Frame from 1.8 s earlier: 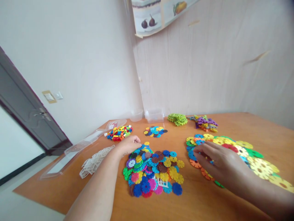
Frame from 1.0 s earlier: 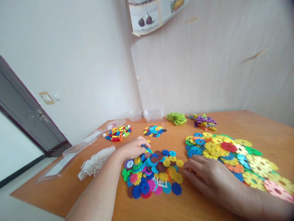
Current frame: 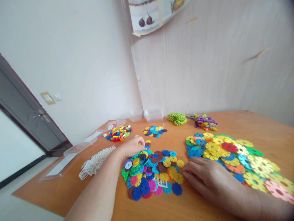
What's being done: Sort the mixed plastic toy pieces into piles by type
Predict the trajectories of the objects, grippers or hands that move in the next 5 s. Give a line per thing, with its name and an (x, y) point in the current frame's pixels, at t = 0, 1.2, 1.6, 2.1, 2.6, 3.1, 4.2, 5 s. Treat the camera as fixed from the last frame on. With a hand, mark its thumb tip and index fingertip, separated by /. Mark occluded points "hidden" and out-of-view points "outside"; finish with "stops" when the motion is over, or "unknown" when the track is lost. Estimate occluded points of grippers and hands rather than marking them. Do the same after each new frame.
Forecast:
left hand: (143, 148)/(144, 148) (144, 143)/(145, 143) (148, 143)/(148, 144) stops
right hand: (187, 174)/(187, 179) (162, 170)/(159, 166) (154, 163)/(153, 163) (155, 163)/(155, 160) (153, 165)/(153, 160) (157, 154)/(158, 158) (214, 131)/(221, 135) (177, 144)/(175, 146)

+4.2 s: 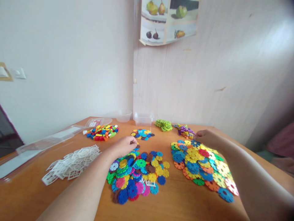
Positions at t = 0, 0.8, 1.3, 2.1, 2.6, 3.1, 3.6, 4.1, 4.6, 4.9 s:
large green snowflake disc: hidden (141, 164) (141, 165) (165, 147) (178, 137) (196, 149) (196, 149) (196, 149) (196, 149) hidden
large blue snowflake disc: hidden hidden hidden hidden hidden hidden hidden hidden (150, 153) (166, 135)
right hand: (194, 139)/(199, 143) (166, 147)/(164, 149) (142, 170)/(141, 165) (148, 163)/(147, 164) (182, 135)/(186, 140) (197, 142)/(202, 145) (178, 144)/(180, 146) (144, 170)/(146, 167) (156, 151)/(156, 155) (172, 134)/(175, 140)

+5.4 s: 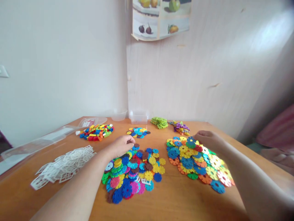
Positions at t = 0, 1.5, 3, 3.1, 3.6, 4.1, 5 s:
large blue snowflake disc: hidden (140, 147) (192, 145) stops
left hand: (134, 145)/(135, 145) (138, 146)/(138, 145) (132, 137)/(131, 138) (130, 136)/(130, 137) (129, 140)/(129, 142) (133, 144)/(135, 143) (129, 139)/(131, 137)
right hand: (194, 138)/(198, 142) (174, 145)/(177, 150) (194, 138)/(195, 142) (194, 139)/(196, 143) (187, 138)/(189, 143) (166, 156)/(165, 159) (145, 146)/(143, 148)

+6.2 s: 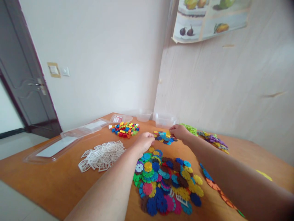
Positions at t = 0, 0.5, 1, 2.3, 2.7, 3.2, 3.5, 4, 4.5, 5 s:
small yellow snowflake disc: (156, 153) (156, 153) (156, 153) (156, 153) (156, 152) (170, 136) hidden hidden hidden hidden
right hand: (169, 133)/(169, 132) (163, 138)/(163, 138) (152, 152)/(155, 152) (161, 149)/(157, 147) (160, 154)/(157, 152) (166, 133)/(168, 134) (166, 138)/(166, 137) (163, 156)/(157, 154) (164, 157)/(157, 154) (165, 155)/(159, 151)

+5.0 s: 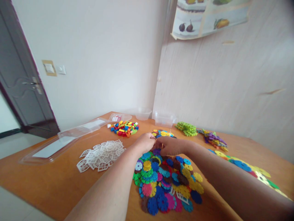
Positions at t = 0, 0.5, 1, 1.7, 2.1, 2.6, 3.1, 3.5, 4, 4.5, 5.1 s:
large purple snowflake disc: (156, 152) (157, 149) (207, 140) (240, 163) (244, 165) stops
large blue snowflake disc: hidden hidden (153, 142) (151, 142) (151, 143) (152, 145) (194, 169) (216, 156) (238, 159) (238, 159) (238, 162)
left hand: (155, 143)/(157, 142) (156, 140)/(158, 138) (157, 144)/(154, 141) (154, 145)/(150, 143) (154, 145)/(149, 143) (154, 143)/(151, 141) (199, 165)/(193, 157) (189, 153)/(184, 147) (166, 140)/(163, 140) (156, 141)/(156, 141) (163, 152)/(163, 152)
right hand: (165, 154)/(159, 150) (163, 150)/(163, 148) (209, 140)/(208, 141) (244, 157)/(243, 160) (241, 154)/(241, 159) (223, 156)/(224, 162) (194, 179)/(190, 157) (214, 160)/(211, 148) (231, 161)/(231, 156) (228, 155)/(226, 151) (197, 179)/(189, 174)

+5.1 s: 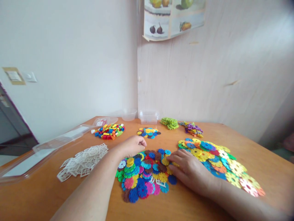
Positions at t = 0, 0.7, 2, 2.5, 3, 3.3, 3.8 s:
small dark blue snowflake disc: hidden hidden (156, 153) (156, 153) (156, 153) (154, 146) (137, 133)
left hand: (145, 148)/(146, 148) (146, 153)/(149, 152) (138, 132)/(138, 133) (145, 139)/(145, 138) (152, 158)/(154, 154) (151, 147)/(151, 148) (135, 135)/(134, 133)
right hand: (172, 166)/(167, 163) (170, 166)/(165, 164) (172, 167)/(168, 170) stops

